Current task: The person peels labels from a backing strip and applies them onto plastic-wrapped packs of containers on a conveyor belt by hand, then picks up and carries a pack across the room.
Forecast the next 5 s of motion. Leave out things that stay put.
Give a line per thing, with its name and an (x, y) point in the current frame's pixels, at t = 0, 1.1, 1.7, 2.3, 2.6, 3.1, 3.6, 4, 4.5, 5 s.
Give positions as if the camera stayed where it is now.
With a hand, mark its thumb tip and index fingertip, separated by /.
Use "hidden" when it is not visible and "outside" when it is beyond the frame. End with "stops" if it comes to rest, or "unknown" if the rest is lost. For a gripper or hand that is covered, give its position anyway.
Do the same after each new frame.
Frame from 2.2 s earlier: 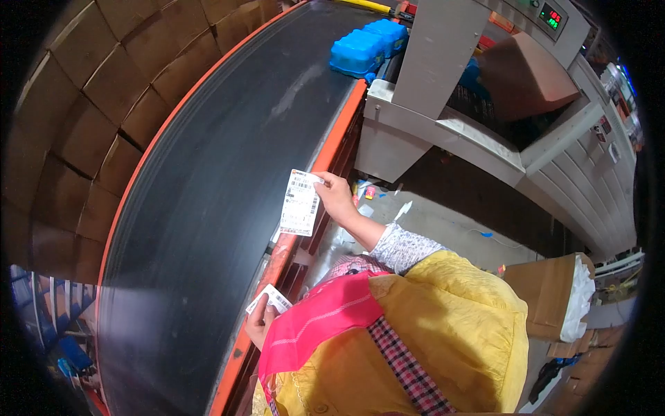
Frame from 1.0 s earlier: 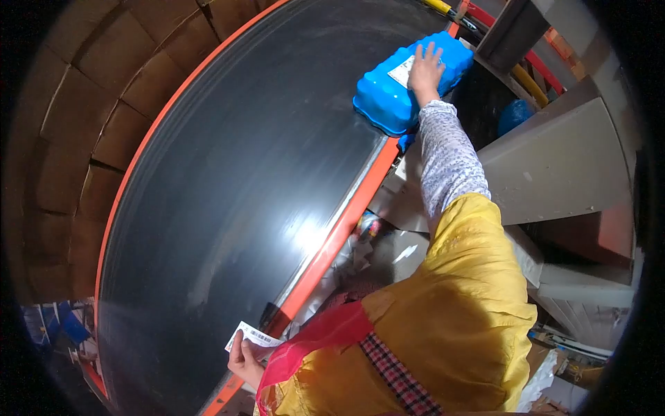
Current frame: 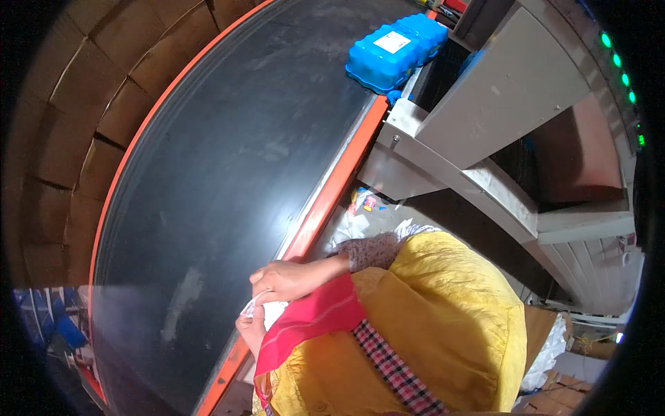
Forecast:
white label backing strip: (266, 310) (220, 358) (242, 334) (241, 324) (243, 312) (226, 301) (226, 213) (251, 162) (175, 288) (247, 355)
blue wrapped pack: (382, 57) (382, 57) (382, 57) (382, 57) (349, 73) (286, 113) (286, 113) (246, 168) (179, 267) (179, 267)
blue wrapped pack: (421, 34) (421, 34) (421, 34) (421, 34) (421, 34) (421, 34) (328, 106) (324, 112) (318, 123) (292, 124)
white shipping label: (392, 42) (392, 42) (392, 42) (392, 42) (354, 57) (287, 97) (287, 97) (232, 170) (156, 278) (156, 278)
white shipping label: hidden (266, 259) (299, 213) (373, 97) (332, 105) (327, 100) (321, 81) (327, 87) (316, 99) (285, 108)
left hand: (261, 304)/(260, 302) (211, 360)/(192, 352) (235, 338)/(223, 327) (236, 330)/(225, 318) (237, 317)/(227, 305) (225, 303)/(202, 292) (285, 200)/(233, 181) (297, 159)/(275, 149) (207, 273)/(182, 270) (238, 365)/(217, 368)
right hand: (263, 303)/(260, 300) (280, 236)/(271, 227) (312, 192)/(304, 184) (387, 82)/(390, 83) (339, 99)/(357, 90) (329, 86)/(333, 68) (320, 85)/(320, 54) (307, 134)/(294, 101) (323, 140)/(300, 125) (287, 198)/(271, 193)

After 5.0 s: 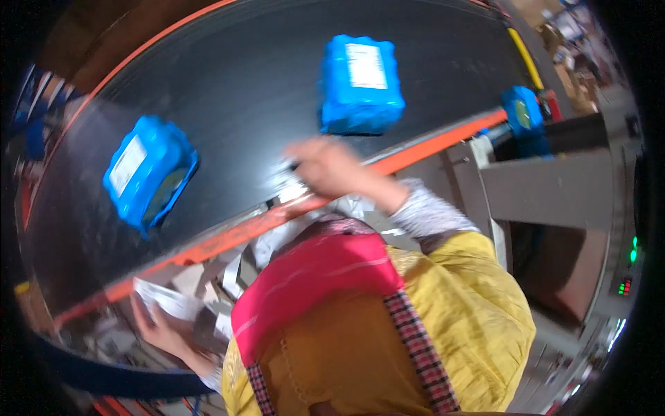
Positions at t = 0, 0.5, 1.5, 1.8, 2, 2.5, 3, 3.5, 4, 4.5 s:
white label backing strip: (166, 297) (297, 250) (300, 222) (342, 201) (356, 197) (365, 196) (377, 187) (414, 207) (379, 193) (350, 215)
white shipping label: hidden hidden (439, 139) (451, 149) (464, 141) (485, 90) (462, 93) (437, 93) stops
white shipping label: hidden hidden hidden hidden hidden hidden hidden hidden (474, 148) (479, 165)
left hand: (153, 303)/(132, 294) (292, 244)/(276, 216) (286, 218)/(267, 208) (342, 202)/(327, 186) (356, 197)/(343, 184) (363, 198)/(351, 180) (374, 188)/(365, 175) (431, 209)/(428, 204) (357, 201)/(350, 196) (351, 215)/(327, 202)
right hand: (302, 170)/(288, 153) (304, 241)/(294, 234) (458, 140)/(456, 134) (467, 149)/(466, 144) (478, 144)/(478, 139) (489, 96)/(498, 96) (432, 91)/(445, 79) (434, 207)/(429, 201) (488, 147)/(484, 143) (495, 168)/(491, 163)

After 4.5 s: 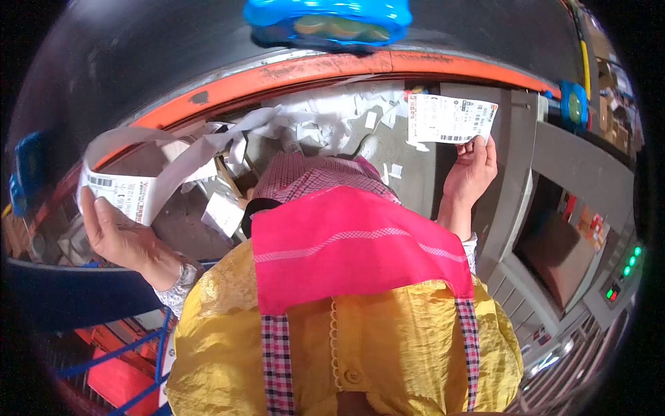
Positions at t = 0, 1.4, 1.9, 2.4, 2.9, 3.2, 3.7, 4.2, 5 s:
white label backing strip: (120, 192) (367, 84) (365, 84) (368, 90) (367, 88) (386, 87) (396, 92) (387, 90) (402, 98)
white shipping label: (451, 120) (494, 125) (447, 136) (464, 147) (503, 130) (530, 118) (570, 78) (551, 60) outside
left hand: (98, 202)/(86, 187) (362, 81)/(361, 56) (363, 71)/(369, 50) (365, 80)/(371, 64) (362, 82)/(365, 66) (382, 82)/(382, 67) (388, 84)/(384, 69) (377, 82)/(373, 69) (392, 94)/(395, 56)
right hand: (483, 137)/(479, 126) (468, 119)/(471, 111) (431, 131)/(437, 123) (443, 137)/(449, 128) (486, 123)/(491, 119) (511, 114)/(516, 111) (557, 74)/(564, 81) (530, 49)/(544, 54) (412, 91)/(408, 61)

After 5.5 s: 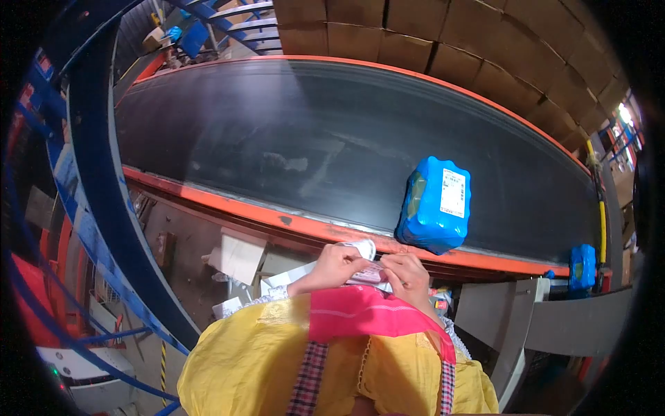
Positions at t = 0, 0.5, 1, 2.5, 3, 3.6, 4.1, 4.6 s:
white label backing strip: (359, 255) (280, 221) (338, 244) (401, 257) (395, 259) (393, 271) (337, 219) (351, 229)
white shipping label: (370, 274) (405, 255) (419, 256) (539, 221) (505, 214) stops
left hand: (364, 260)/(363, 262) (268, 217)/(255, 196) (333, 243)/(332, 218) (398, 252)/(400, 243) (391, 256)/(394, 242) (393, 261)/(392, 264) (309, 210)/(305, 195) (345, 223)/(344, 203)
right hand: (386, 271)/(385, 260) (432, 261)/(434, 250) (433, 264)/(436, 251) (543, 227)/(554, 225) (459, 208)/(474, 198) (408, 272)/(407, 264) (475, 262)/(477, 254) (460, 264)/(465, 254)

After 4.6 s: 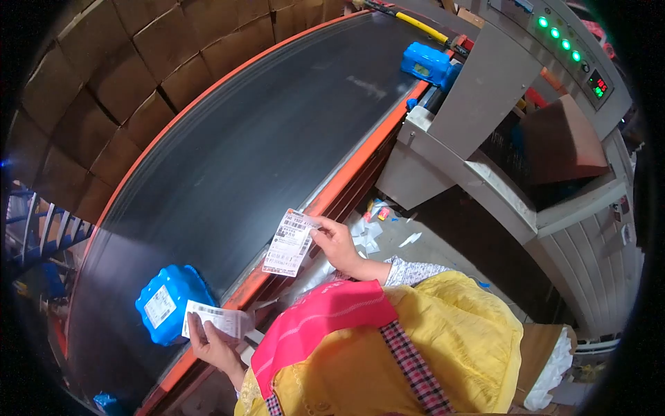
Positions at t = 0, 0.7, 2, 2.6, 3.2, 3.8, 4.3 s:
white label backing strip: (215, 320) (274, 293) (203, 281) (181, 300) (165, 307) (174, 312) (158, 293)
white shipping label: (290, 242) (301, 243) (244, 224) (220, 136) (162, 204) (115, 259) (115, 259)
left hand: (206, 324)/(189, 313) (269, 298)/(264, 285) (198, 283)/(201, 273) (177, 302)/(176, 291) (157, 308)/(157, 295) (171, 304)/(169, 286) (137, 294)/(154, 295)
right hand: (310, 233)/(304, 220) (319, 230)/(313, 218) (276, 224)/(282, 208) (237, 137)/(245, 107) (171, 222)/(176, 185) (174, 304)/(164, 295) (167, 277)/(160, 268)

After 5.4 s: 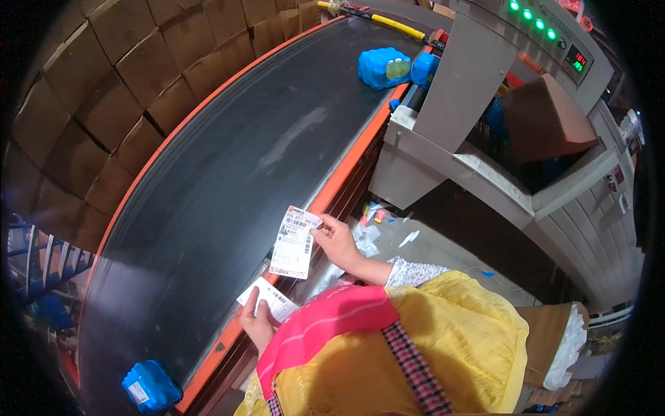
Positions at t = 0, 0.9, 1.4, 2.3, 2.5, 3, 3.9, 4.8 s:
white label backing strip: (270, 300) (284, 292) (280, 292) (267, 300) (266, 307) (265, 313) (247, 300) (281, 274)
white shipping label: (295, 242) (343, 163) (329, 98) (258, 165) (221, 201) (147, 305) stops
white shipping label: hidden hidden hidden hidden hidden hidden (294, 238) (300, 199)
left hand: (264, 303)/(259, 290) (280, 295)/(275, 283) (277, 295)/(269, 285) (266, 304)/(259, 293) (266, 312)/(261, 301) (262, 312)/(246, 297) (226, 328)/(224, 323) (278, 278)/(268, 264)
right hand: (313, 231)/(309, 219) (354, 170)/(358, 158) (340, 104)/(346, 93) (255, 201)/(255, 170) (250, 219)/(250, 182) (250, 295)/(244, 293) (308, 210)/(303, 206) (322, 182)/(315, 177)

